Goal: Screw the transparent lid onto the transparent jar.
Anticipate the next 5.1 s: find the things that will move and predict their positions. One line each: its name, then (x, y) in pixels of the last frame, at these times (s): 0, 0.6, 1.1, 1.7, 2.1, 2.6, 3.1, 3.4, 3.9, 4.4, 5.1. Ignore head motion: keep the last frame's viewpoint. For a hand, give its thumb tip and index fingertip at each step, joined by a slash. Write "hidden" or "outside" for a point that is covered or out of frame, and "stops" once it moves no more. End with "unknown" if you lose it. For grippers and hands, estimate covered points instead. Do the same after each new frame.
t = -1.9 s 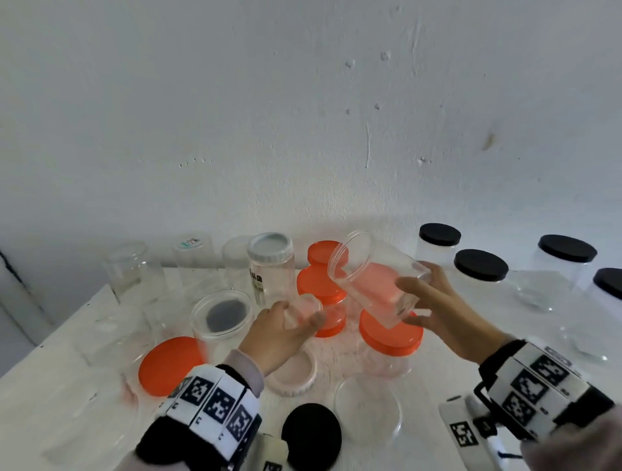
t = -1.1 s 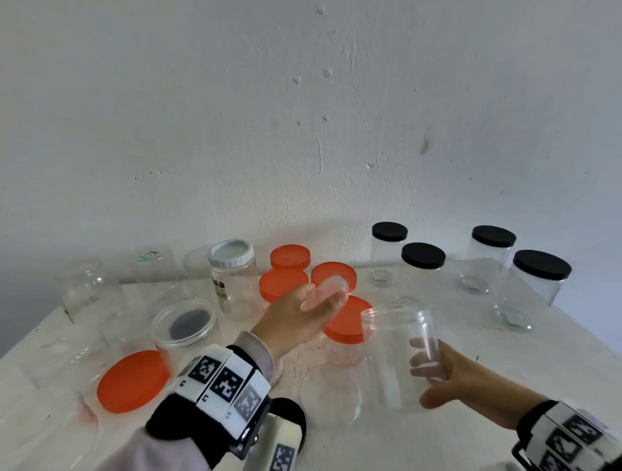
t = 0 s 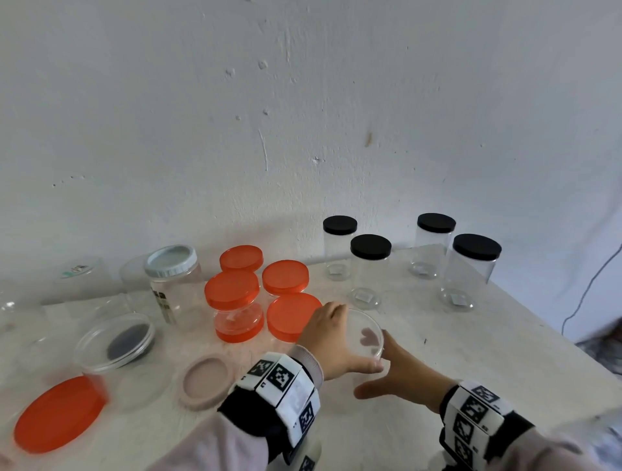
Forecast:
tall transparent jar: (354, 367) (346, 371) (345, 373) stops
transparent lid: (357, 335) (349, 339) (348, 343) stops
left hand: (382, 362)/(347, 302) (356, 387)/(314, 320) (363, 385)/(332, 321) (364, 384)/(325, 321) (364, 385)/(330, 322) (362, 386)/(330, 324) (362, 387)/(329, 322) (363, 385)/(325, 322) (362, 387)/(329, 324) stops
right hand: (352, 392)/(360, 330) (358, 374)/(350, 296) (349, 379)/(317, 314) (334, 376)/(314, 311) (329, 365)/(337, 307) (325, 367)/(333, 313) (324, 369)/(325, 315) (333, 378)/(326, 311) (324, 375)/(329, 312) (326, 373)/(324, 313) (325, 372)/(320, 314)

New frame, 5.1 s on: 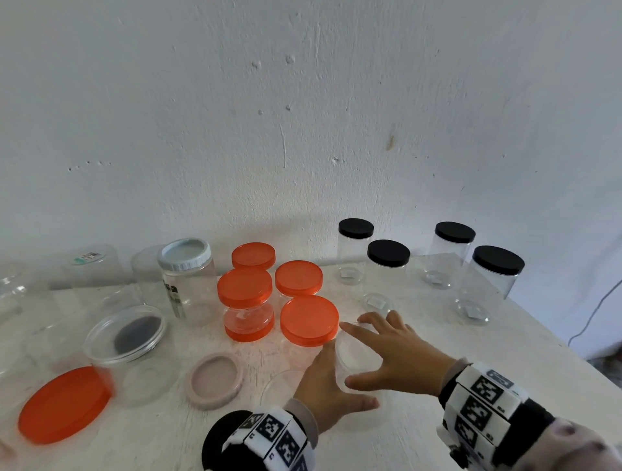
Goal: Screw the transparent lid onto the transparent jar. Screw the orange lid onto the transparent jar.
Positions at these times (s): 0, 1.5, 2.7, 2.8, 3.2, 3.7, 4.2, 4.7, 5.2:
tall transparent jar: (365, 387) (365, 367) (363, 368) (363, 368) (361, 373) (255, 366) (242, 323) stops
transparent lid: (369, 353) (371, 344) (364, 342) (364, 344) (364, 349) (258, 337) (242, 299) stops
small jar with orange lid: (246, 299) (295, 274) (298, 285) stops
orange lid: (249, 328) (249, 328) (258, 315) (256, 318) (250, 317) (171, 328) (47, 376) outside outside
left hand: (384, 396)/(350, 327) (308, 285)/(282, 252) (268, 332)/(250, 299) (269, 331)/(247, 299) (267, 332)/(234, 306) (188, 350)/(171, 299) (73, 407)/(51, 327) outside outside
right hand: (344, 381)/(338, 319) (338, 386)/(340, 317) (339, 388)/(335, 321) (339, 391)/(336, 322) (354, 398)/(338, 318) (246, 388)/(237, 304) (223, 331)/(245, 283) (138, 333)/(151, 298) outside

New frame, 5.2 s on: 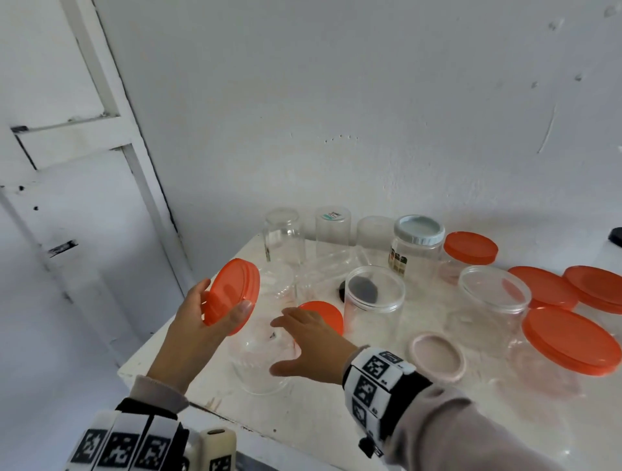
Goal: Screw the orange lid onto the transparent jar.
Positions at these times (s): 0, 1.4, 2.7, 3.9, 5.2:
orange lid: (231, 296) (313, 303) (367, 343) (360, 367) (364, 365)
wide transparent jar: (262, 356) (359, 361) (362, 381) (355, 391) (357, 391)
left hand: (246, 302)/(213, 275) (321, 311)/(288, 277) (377, 374)/(339, 303) (368, 414)/(331, 329) (377, 407)/(334, 336)
right hand: (269, 369)/(269, 319) (358, 382)/(374, 309) (363, 415)/(371, 341) (357, 403)/(329, 321) (333, 396)/(336, 329)

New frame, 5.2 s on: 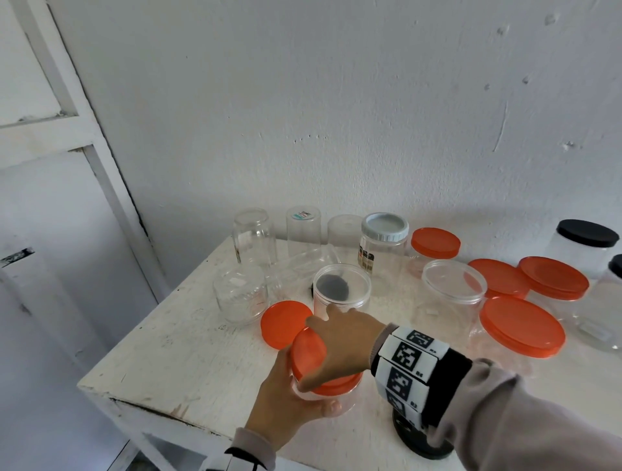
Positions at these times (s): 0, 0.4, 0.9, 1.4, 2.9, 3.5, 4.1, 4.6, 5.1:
left hand: (342, 401)/(301, 335) (341, 408)/(306, 338) (345, 409)/(304, 338) (345, 411)/(307, 342) (348, 408)/(308, 345) (350, 404)/(306, 342) (349, 412)/(311, 346) (352, 408)/(308, 342) (354, 405)/(309, 341)
right hand: (297, 393)/(304, 327) (309, 397)/(292, 329) (328, 405)/(292, 329) (317, 403)/(299, 328) (322, 404)/(293, 329) (299, 390)/(308, 327) (305, 398)/(302, 328) (308, 395)/(303, 324) (307, 388)/(310, 321)

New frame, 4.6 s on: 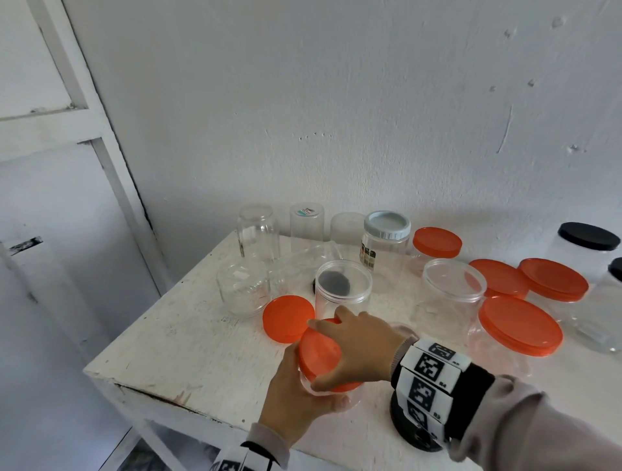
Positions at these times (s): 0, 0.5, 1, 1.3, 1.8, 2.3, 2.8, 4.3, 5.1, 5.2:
orange lid: (330, 356) (332, 355) (347, 357) (458, 346) outside outside (563, 335) hidden hidden hidden
wide transparent jar: (330, 384) (331, 381) (341, 381) (434, 379) (600, 403) (596, 384) hidden hidden hidden hidden
orange lid: (288, 319) (288, 319) (292, 318) (293, 319) (295, 318) (294, 330) (237, 326) (175, 325) (202, 316) (207, 315)
short transparent jar: (244, 286) (244, 286) (244, 286) (244, 286) (244, 286) (244, 286) (244, 286) (236, 304) (261, 328) (264, 325)
left hand: (351, 400)/(309, 335) (353, 397)/(310, 335) (295, 337)/(283, 298) (303, 326)/(283, 289) (307, 333)/(291, 292) (311, 345)/(287, 300) (260, 337)/(226, 298) (194, 318)/(162, 304) (218, 320)/(185, 292) (228, 319)/(191, 290)
right hand: (308, 386)/(305, 318) (307, 379)/(312, 314) (324, 396)/(326, 314) (432, 391)/(441, 310) (576, 383)/(614, 342) (551, 330)/(585, 307) (291, 288)/(290, 260) (233, 333)/(252, 272) (256, 360)/(278, 300) (263, 364)/(283, 305)

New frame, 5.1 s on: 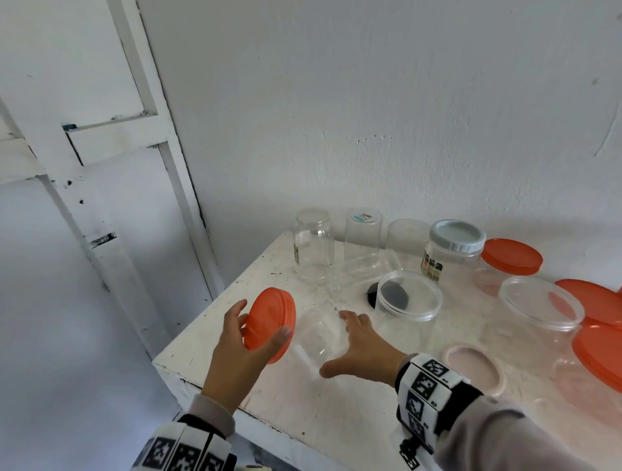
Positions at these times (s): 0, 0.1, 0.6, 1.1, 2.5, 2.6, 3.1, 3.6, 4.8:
orange lid: (270, 324) (275, 323) (317, 325) (327, 334) (321, 341) stops
short transparent jar: (321, 338) (323, 335) (330, 352) (331, 360) (321, 366) stops
left hand: (285, 330)/(249, 296) (295, 328)/(255, 294) (334, 348)/(298, 297) (346, 363)/(306, 295) (344, 383)/(303, 326) (345, 382)/(304, 326) stops
right hand: (317, 371)/(336, 309) (323, 376)/(341, 315) (327, 387)/(335, 324) (327, 388)/(337, 322) (304, 372)/(294, 313) (296, 368)/(302, 312) (294, 364)/(300, 315) (299, 363)/(296, 315) (295, 362)/(301, 316)

